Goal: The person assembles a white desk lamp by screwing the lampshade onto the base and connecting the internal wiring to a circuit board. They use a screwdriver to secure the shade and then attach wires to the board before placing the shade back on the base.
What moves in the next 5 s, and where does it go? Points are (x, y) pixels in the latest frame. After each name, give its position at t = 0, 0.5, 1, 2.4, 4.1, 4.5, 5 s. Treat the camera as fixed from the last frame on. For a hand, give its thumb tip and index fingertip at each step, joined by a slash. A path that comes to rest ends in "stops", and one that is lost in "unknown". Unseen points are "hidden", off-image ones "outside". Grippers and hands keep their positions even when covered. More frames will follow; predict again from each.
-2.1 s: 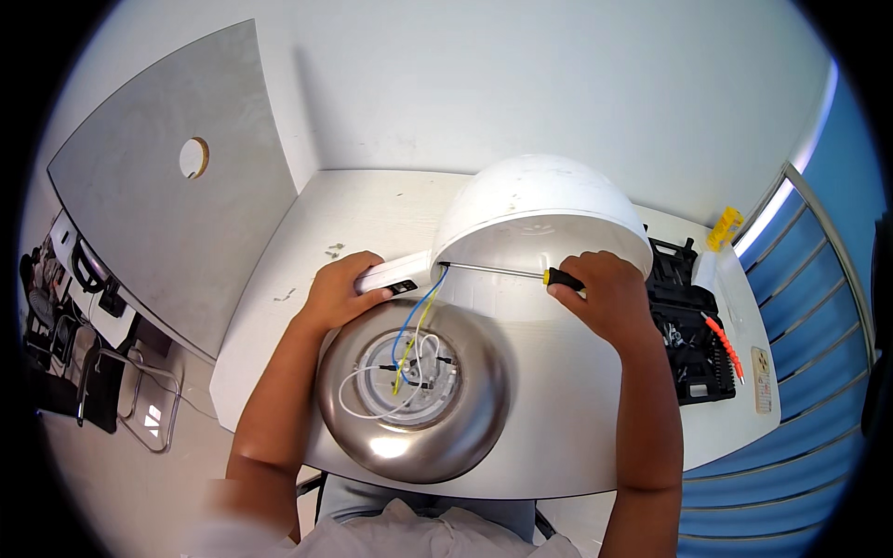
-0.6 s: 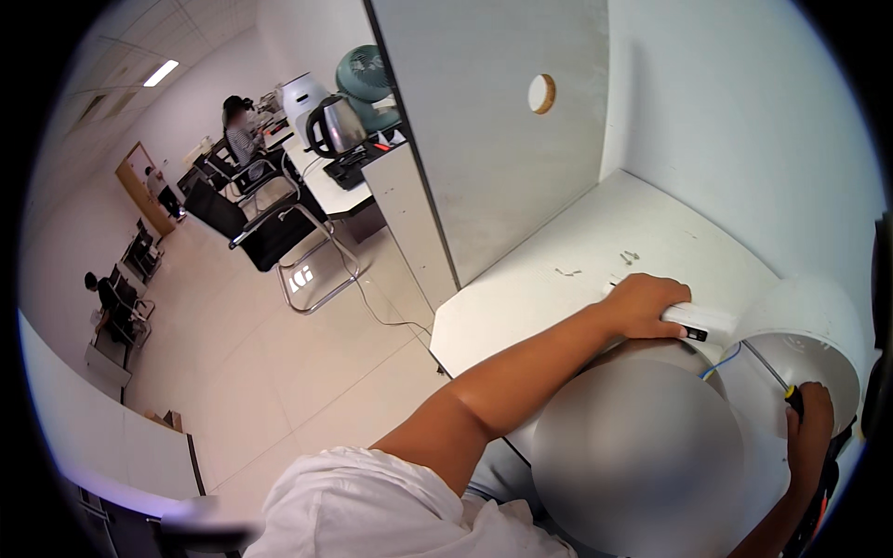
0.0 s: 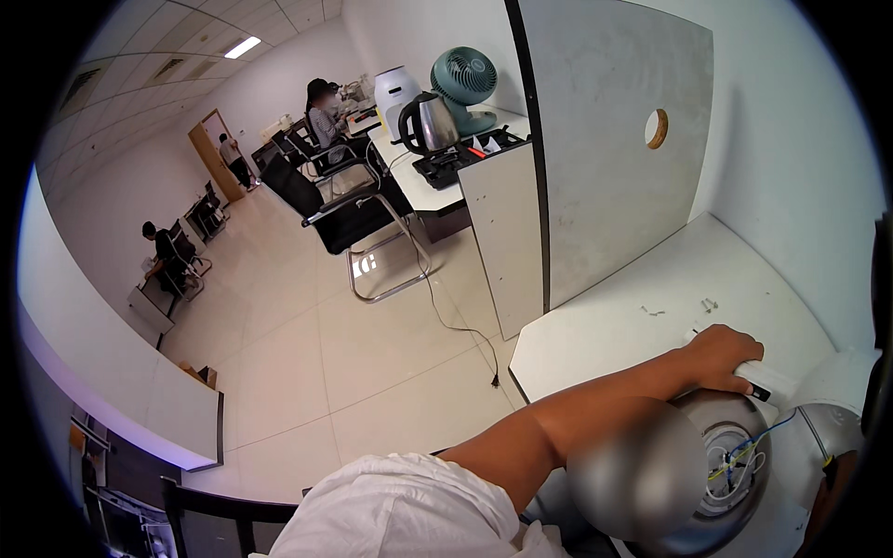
white handle with circuit board: (754, 378) (756, 380) (752, 377) (739, 363) stops
left hand: (741, 396)/(750, 364) (742, 394)/(750, 365) (742, 392)/(747, 363) (732, 381)/(738, 352) stops

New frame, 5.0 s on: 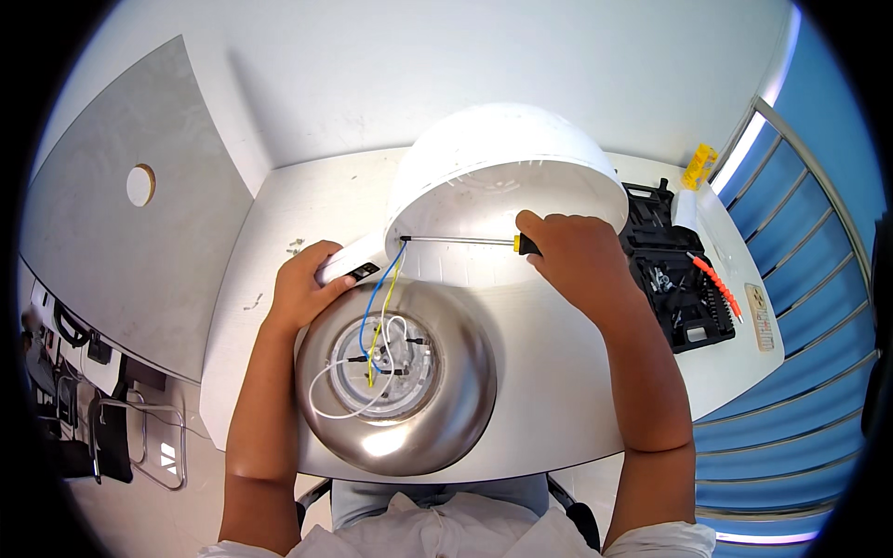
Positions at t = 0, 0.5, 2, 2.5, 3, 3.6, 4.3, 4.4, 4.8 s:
black and yellow screwdriver: (519, 244) (521, 240) (523, 235) (529, 237) (650, 329) (632, 392) (647, 401) (659, 399) (689, 416)
white handle with circuit board: (347, 262) (346, 263) hidden (348, 263) (349, 263) (338, 269) (324, 276) stops
right hand: (549, 250)/(542, 239) (548, 249)/(547, 229) (569, 232)/(561, 222) (573, 241)/(557, 230) (663, 359)/(667, 323) (637, 418)/(647, 391) (649, 426)/(660, 399) (659, 426)/(673, 398) (682, 436)/(698, 413)

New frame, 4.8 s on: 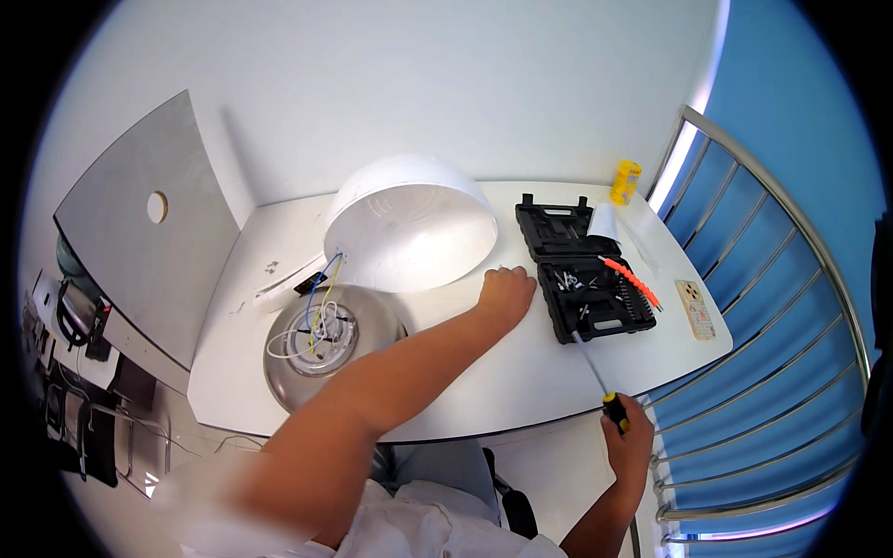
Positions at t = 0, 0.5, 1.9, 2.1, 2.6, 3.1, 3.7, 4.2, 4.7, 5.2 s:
black and yellow screwdriver: (610, 399) (579, 231) (581, 247) (576, 244) (573, 242) (442, 267) (482, 361) (483, 331) (482, 324) (442, 326)
white plastic dome shell: (410, 223) (410, 223) (410, 223) (425, 221) (420, 217) (402, 186) (387, 193) (354, 185) (329, 188) (289, 186)
white handle with circuit board: (292, 282) (292, 282) (321, 273) (324, 278) (317, 281) (307, 280) (309, 276) (302, 282) (289, 301) (288, 320)
left hand: (523, 296)/(524, 294) (646, 484)/(661, 479) (315, 278)/(315, 264) (320, 273)/(319, 283) (318, 267)/(316, 284) (306, 268)/(308, 282) (315, 274)/(302, 277) (300, 276)/(296, 288) (285, 290)/(293, 304) (278, 301)/(293, 316)
right hand: (606, 418)/(619, 395) (577, 240)/(571, 234) (566, 250)/(573, 245) (560, 252)/(567, 243) (559, 252)/(564, 243) (431, 293)/(440, 282) (493, 382)/(497, 355) (497, 349)/(499, 328) (495, 344)/(496, 316) (286, 420)/(293, 371)

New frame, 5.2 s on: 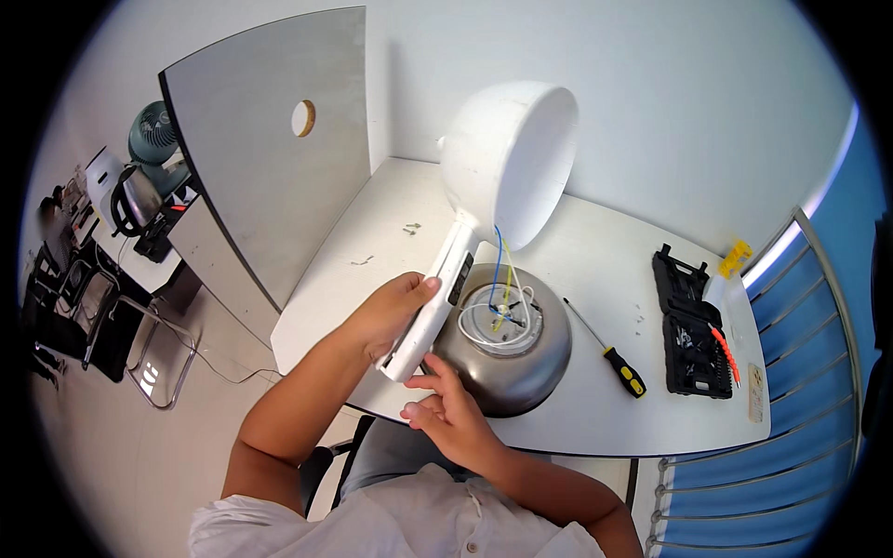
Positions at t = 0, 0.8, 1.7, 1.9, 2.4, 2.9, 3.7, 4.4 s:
white plastic dome shell: (509, 165) (495, 188) (491, 180) (489, 171) (518, 168) (526, 166) (442, 150) (447, 168)
white handle with circuit board: (435, 300) (451, 367) (458, 370) (460, 370) (473, 381) (471, 381) (457, 362) (460, 369)
white plastic handle cover: (423, 297) (429, 367) (421, 368) (425, 367) (454, 384) (450, 382) (444, 373) (453, 376)
left hand: (434, 278)/(438, 295) (446, 362)/(436, 326) (435, 358)/(438, 327) (436, 360)/(440, 325) (462, 387)/(448, 336) (462, 361)/(450, 316) (433, 258)/(473, 268) (439, 259)/(475, 281)
right hand: (410, 410)/(426, 357) (425, 412)/(443, 368) (432, 420)/(446, 369) (433, 424)/(452, 371) (445, 436)/(459, 381) (440, 437)/(461, 380) (431, 423)/(473, 366) (432, 424)/(475, 373)

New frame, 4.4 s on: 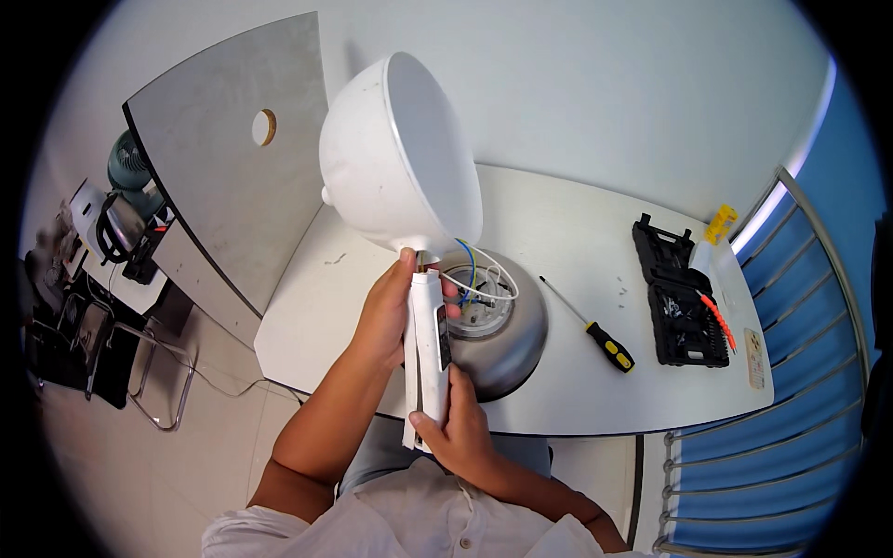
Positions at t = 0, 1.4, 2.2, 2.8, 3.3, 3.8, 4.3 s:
white plastic dome shell: (400, 156) (351, 240) (394, 171) (381, 215) (385, 214) (415, 200) (393, 211)
white handle with circuit board: (431, 356) (437, 390) (496, 331) (506, 347) (491, 341) (479, 313) (475, 315)
white plastic handle cover: (412, 360) (390, 386) (428, 333) (394, 346) stops
left hand: (398, 246)/(439, 266) (330, 266)/(317, 276) (444, 234)/(410, 221) (413, 279)/(366, 279) (405, 271)/(367, 268) (404, 186)/(390, 166) (387, 300)/(363, 255)
right hand: (410, 414)/(449, 359) (423, 440)/(410, 408) (501, 379)/(500, 341) (528, 397)/(533, 347) (501, 394)/(520, 348) (480, 365)/(500, 327) (475, 355)/(485, 320)

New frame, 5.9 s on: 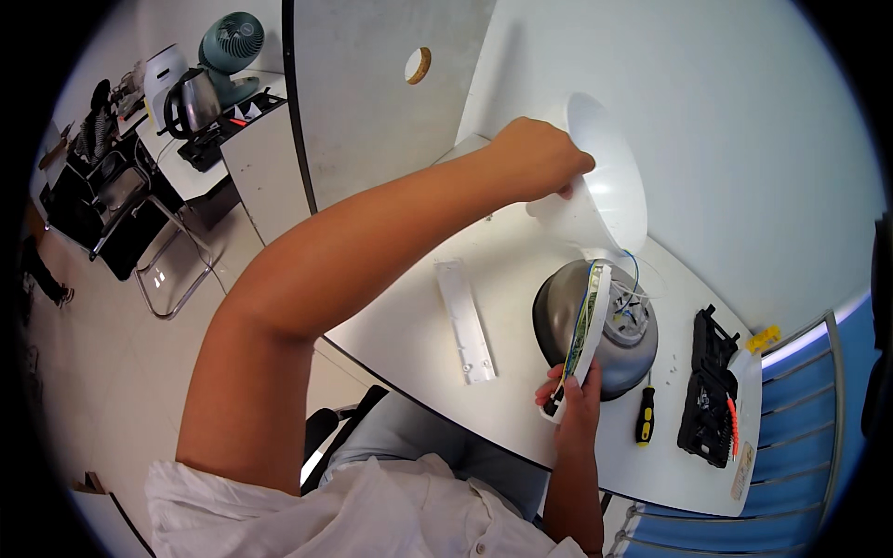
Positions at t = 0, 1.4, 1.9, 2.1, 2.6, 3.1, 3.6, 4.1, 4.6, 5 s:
white plastic dome shell: (593, 181) (547, 198) (550, 191) (559, 194) (601, 194) (610, 217) (603, 249) (609, 259) stops
white handle with circuit board: (582, 338) (532, 373) (521, 368) (511, 359) (521, 353) (522, 360) (528, 382) (517, 339) (475, 314) (484, 311)
left hand: (560, 182)/(565, 175) (532, 205)/(538, 199) (605, 199)/(607, 199) (620, 201)/(617, 204) (650, 263)/(645, 264) (646, 300)/(644, 295) (653, 335)/(660, 331) (517, 245)/(525, 262) (504, 232)/(510, 257) (497, 222)/(529, 252)
right hand: (567, 378)/(574, 353) (547, 405)/(522, 378) (538, 388)/(509, 369) (526, 378)/(499, 361) (539, 373)/(507, 355) (541, 373)/(510, 353) (550, 373)/(522, 360) (534, 371)/(508, 342) (608, 421)/(620, 389) (607, 395)/(609, 363)

